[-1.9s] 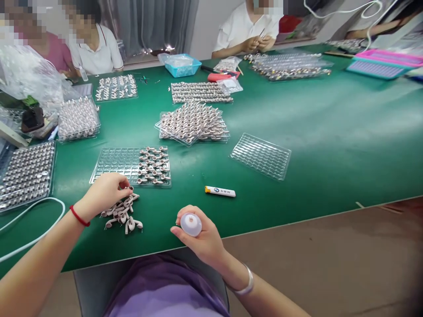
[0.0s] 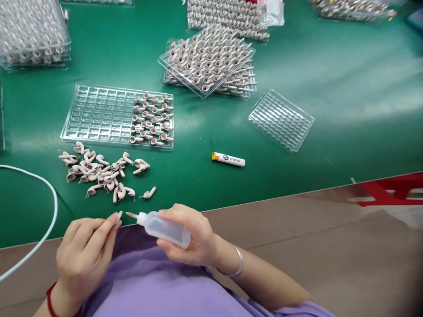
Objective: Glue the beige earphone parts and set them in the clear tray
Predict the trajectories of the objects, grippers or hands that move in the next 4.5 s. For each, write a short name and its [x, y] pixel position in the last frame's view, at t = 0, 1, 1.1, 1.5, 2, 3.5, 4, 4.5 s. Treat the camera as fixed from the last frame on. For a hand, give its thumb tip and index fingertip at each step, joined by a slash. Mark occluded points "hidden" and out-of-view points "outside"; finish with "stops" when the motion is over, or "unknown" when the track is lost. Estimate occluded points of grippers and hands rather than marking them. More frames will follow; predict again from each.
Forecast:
translucent glue bottle: [165, 229] [164, 230] [166, 230] [149, 250] [143, 250] [196, 197] [196, 196] [178, 204]
beige earphone part: [118, 217] [119, 218] [119, 218] [127, 236] [131, 232] [127, 128] [126, 133] [126, 133]
beige earphone part: [140, 170] [140, 170] [140, 170] [140, 170] [140, 170] [140, 170] [142, 167] [150, 198]
left hand: [112, 225]/[117, 217] [112, 225]/[119, 216] [112, 226]/[118, 217] [129, 244]/[132, 238] [131, 235]/[137, 236] [124, 130]/[126, 131] [141, 168]/[140, 170] [151, 204]/[148, 194]
right hand: [160, 241]/[157, 215] [159, 242]/[155, 217] [161, 242]/[158, 216] [148, 244]/[139, 222] [147, 236]/[139, 232] [170, 202]/[184, 187] [171, 202]/[184, 186] [152, 214]/[164, 195]

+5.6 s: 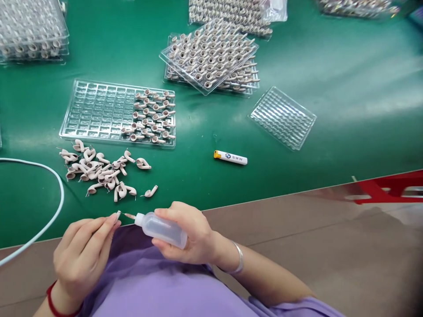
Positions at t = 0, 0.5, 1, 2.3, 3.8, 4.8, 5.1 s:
translucent glue bottle: [163, 229] [163, 229] [158, 246] [143, 257] [188, 222] [219, 176] [218, 176]
beige earphone part: [117, 216] [117, 215] [123, 235] [133, 230] [139, 233] [123, 114] [125, 117]
left hand: [110, 227]/[119, 216] [110, 227]/[117, 217] [125, 242]/[128, 230] [140, 231]/[141, 230] [139, 237]/[142, 229] [124, 111]/[125, 114] [121, 122]/[123, 127]
right hand: [155, 241]/[153, 216] [156, 241]/[153, 216] [152, 242]/[147, 221] [147, 233]/[140, 237] [165, 222]/[176, 213] [190, 179]/[202, 173] [189, 179]/[202, 173]

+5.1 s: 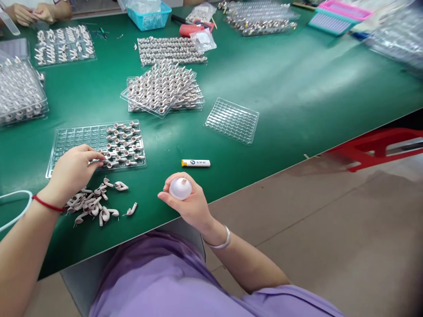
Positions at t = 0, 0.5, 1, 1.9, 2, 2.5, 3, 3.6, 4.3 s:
translucent glue bottle: [180, 188] [181, 189] [179, 189] [141, 245] [142, 245] [141, 245] [141, 245] [133, 273] [131, 269]
beige earphone part: [121, 186] [123, 187] [118, 185] [105, 245] [106, 245] [106, 245] [106, 245] [119, 259] [124, 251]
left hand: [101, 159]/[105, 162] [123, 185]/[120, 189] [119, 189]/[121, 184] [102, 255]/[105, 243] [103, 255]/[105, 243] [103, 255]/[106, 243] [103, 256]/[105, 244] [122, 265]/[129, 259] [127, 257]/[133, 255]
right hand: [158, 195]/[169, 188] [158, 195]/[169, 188] [158, 196]/[168, 188] [140, 260]/[129, 237] [140, 259]/[129, 237] [140, 259]/[129, 236] [139, 259]/[129, 237] [135, 260]/[126, 255] [135, 252]/[129, 254]

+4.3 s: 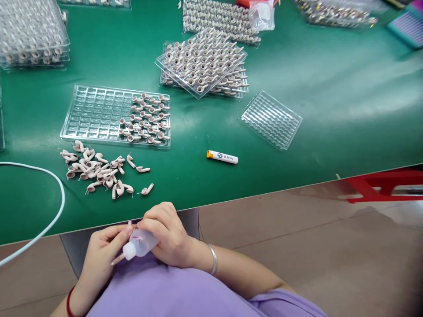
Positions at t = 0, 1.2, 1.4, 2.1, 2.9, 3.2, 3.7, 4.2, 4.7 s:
translucent glue bottle: [139, 244] [195, 184] [194, 185] [197, 186] [157, 213] [155, 224] [154, 224] [158, 223] [145, 248]
beige earphone part: [130, 225] [129, 160] [113, 105] [126, 112] stops
beige earphone part: [143, 169] [143, 169] [143, 169] [143, 169] [113, 215] [112, 213] [113, 213] [112, 213] [130, 228]
left hand: [133, 231]/[137, 230] [128, 161]/[127, 162] [113, 103]/[116, 109] [143, 139]/[138, 138] [113, 223]/[117, 214] [108, 220]/[111, 211] [109, 221]/[112, 212] [109, 220]/[112, 211] [134, 230]/[136, 231]
right hand: [145, 229]/[138, 229] [174, 191]/[183, 179] [175, 191]/[183, 179] [177, 190]/[187, 181] [152, 229]/[156, 201] [151, 236]/[148, 212] [149, 236]/[145, 212] [153, 236]/[150, 211] [145, 233]/[136, 231]

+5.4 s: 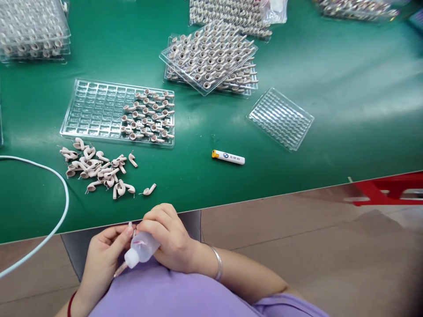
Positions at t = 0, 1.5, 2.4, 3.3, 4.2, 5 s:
translucent glue bottle: [141, 248] [169, 191] [157, 209] [157, 226] [161, 226] [143, 249]
beige earphone part: [131, 226] [120, 90] [128, 98] stops
beige earphone part: [149, 189] [152, 184] [117, 224] [113, 213] [119, 235] [131, 227]
left hand: [136, 229]/[136, 230] [123, 91]/[127, 94] [116, 227]/[122, 220] [109, 221]/[113, 211] [120, 238]/[124, 228] [136, 230]/[139, 233]
right hand: [146, 231]/[138, 232] [159, 193]/[161, 186] [148, 229]/[149, 201] [151, 237]/[148, 213] [156, 232]/[151, 206] [147, 232]/[138, 235]

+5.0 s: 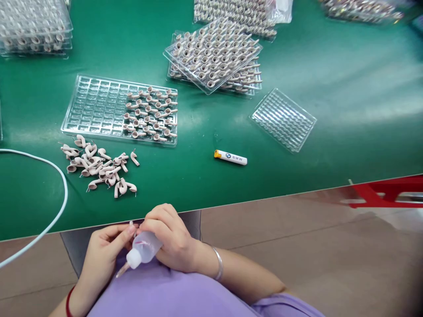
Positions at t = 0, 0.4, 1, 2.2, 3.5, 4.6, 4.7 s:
translucent glue bottle: [144, 248] [142, 246] [129, 197] [156, 211] [155, 225] [137, 247] [137, 247]
beige earphone part: [132, 225] [131, 225] [98, 101] [131, 87] stops
beige earphone part: [132, 187] [132, 187] hidden [129, 209] [110, 213] [128, 226] [128, 226]
left hand: [137, 229]/[139, 232] [136, 228]/[139, 231] [101, 101]/[102, 98] [126, 216]/[130, 206] [107, 221]/[110, 211] [134, 232]/[135, 231] [134, 232]/[136, 231]
right hand: [148, 231]/[139, 234] [147, 230]/[140, 233] [136, 192]/[130, 191] [132, 226]/[146, 199] [148, 236]/[142, 214] [143, 232]/[135, 231] [143, 231]/[135, 230]

